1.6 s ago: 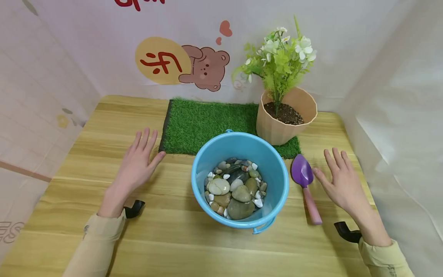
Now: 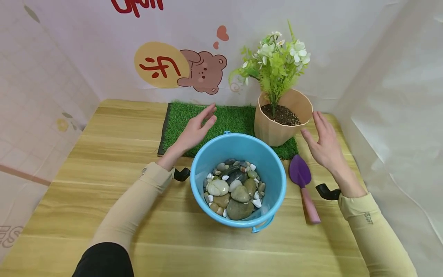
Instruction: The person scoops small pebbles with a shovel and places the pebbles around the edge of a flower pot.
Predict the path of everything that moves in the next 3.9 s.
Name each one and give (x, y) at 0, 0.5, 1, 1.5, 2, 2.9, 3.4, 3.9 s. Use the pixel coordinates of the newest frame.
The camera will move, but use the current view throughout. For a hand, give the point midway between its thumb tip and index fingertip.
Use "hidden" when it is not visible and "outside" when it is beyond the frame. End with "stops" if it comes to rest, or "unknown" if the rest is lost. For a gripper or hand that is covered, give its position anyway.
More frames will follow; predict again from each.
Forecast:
peach flower pot with white flowers: (282, 118) (282, 118) (282, 118) (279, 118) (280, 118) (254, 107) (255, 106) (253, 110)
left hand: (216, 109) (238, 101) (254, 97) (261, 102) (260, 105) (233, 96) (233, 96) (231, 101)
right hand: (311, 118) (311, 109) (312, 104) (312, 102) (312, 103) (283, 89) (282, 90) (279, 95)

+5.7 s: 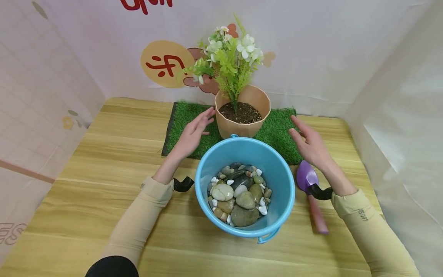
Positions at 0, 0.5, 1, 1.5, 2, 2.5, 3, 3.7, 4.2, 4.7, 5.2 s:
purple shovel with pink handle: (309, 192) (309, 192) (309, 192) (309, 192) (309, 192) (310, 192) (312, 191) (313, 186) (317, 177) (327, 163) (311, 160)
left hand: (210, 111) (208, 129) (215, 143) (216, 148) stops
right hand: (292, 122) (297, 154) (307, 175) (313, 189) (311, 199) (314, 203) (319, 204) (323, 196) (325, 184) (339, 172) (324, 168)

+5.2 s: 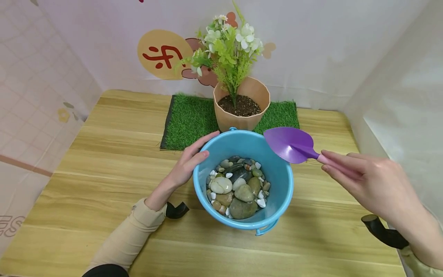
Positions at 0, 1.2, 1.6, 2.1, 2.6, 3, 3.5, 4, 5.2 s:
purple shovel with pink handle: (310, 153) (284, 177) (281, 181) (274, 183) (259, 184) (250, 189) (247, 192) (246, 188) (247, 177)
olive-tan pebble: (244, 193) (244, 193) (244, 193) (231, 195) (226, 198) (223, 203) (222, 202) (218, 197) (217, 182)
right hand: (324, 162) (307, 187) (306, 184) (295, 186) (273, 191) (255, 192) (254, 197) (251, 192) (257, 180)

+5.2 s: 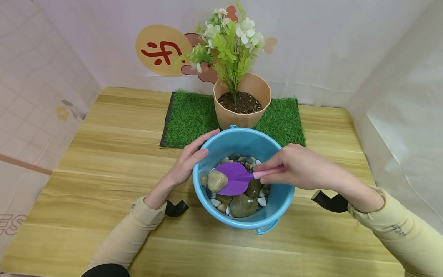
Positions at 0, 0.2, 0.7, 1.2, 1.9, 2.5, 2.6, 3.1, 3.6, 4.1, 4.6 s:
purple shovel with pink handle: (247, 176) (247, 176) (250, 174) (260, 166) (276, 124) (277, 102) (276, 101) (273, 96) (271, 94) (267, 93) (271, 86)
olive-tan pebble: (217, 181) (217, 180) (218, 177) (227, 165) (247, 115) (253, 92) (252, 91) (251, 86) (249, 86) (243, 95) (245, 101)
small brown pebble: (204, 180) (204, 180) (204, 177) (212, 164) (235, 111) (243, 88) (242, 87) (241, 86) (240, 87) hidden hidden
right hand: (257, 179) (258, 179) (262, 177) (274, 171) (290, 130) (285, 106) (284, 104) (279, 98) (276, 95) (273, 95) (281, 87)

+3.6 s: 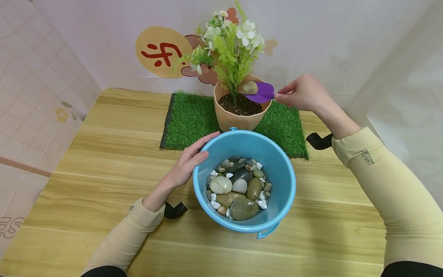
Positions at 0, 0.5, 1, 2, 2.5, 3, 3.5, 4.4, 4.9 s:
purple shovel with pink handle: (271, 95) (267, 94) (272, 88) (290, 115) (283, 139) (279, 158) (275, 171) (266, 179) (253, 178)
olive-tan pebble: (250, 88) (243, 97) (245, 103) stops
right hand: (276, 96) (273, 97) (282, 89) (300, 118) (295, 146) (291, 168) (296, 180) (281, 186) (266, 184)

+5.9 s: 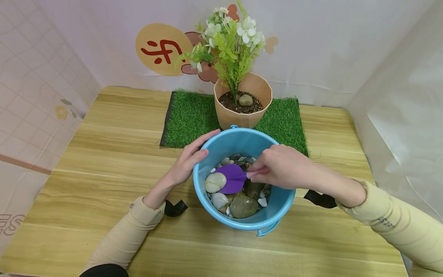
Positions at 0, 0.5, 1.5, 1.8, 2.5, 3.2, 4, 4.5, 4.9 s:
purple shovel with pink handle: (243, 176) (248, 173) (272, 147) (276, 133) (273, 107) (263, 101) (248, 102) (247, 102) (244, 104)
cream oval pebble: (215, 182) (215, 176) (238, 142) (243, 126) (244, 98) (236, 94) (225, 97) (226, 98) (226, 101)
right hand: (250, 179) (257, 176) (285, 151) (289, 137) (282, 110) (269, 104) (254, 103) (254, 106) (255, 108)

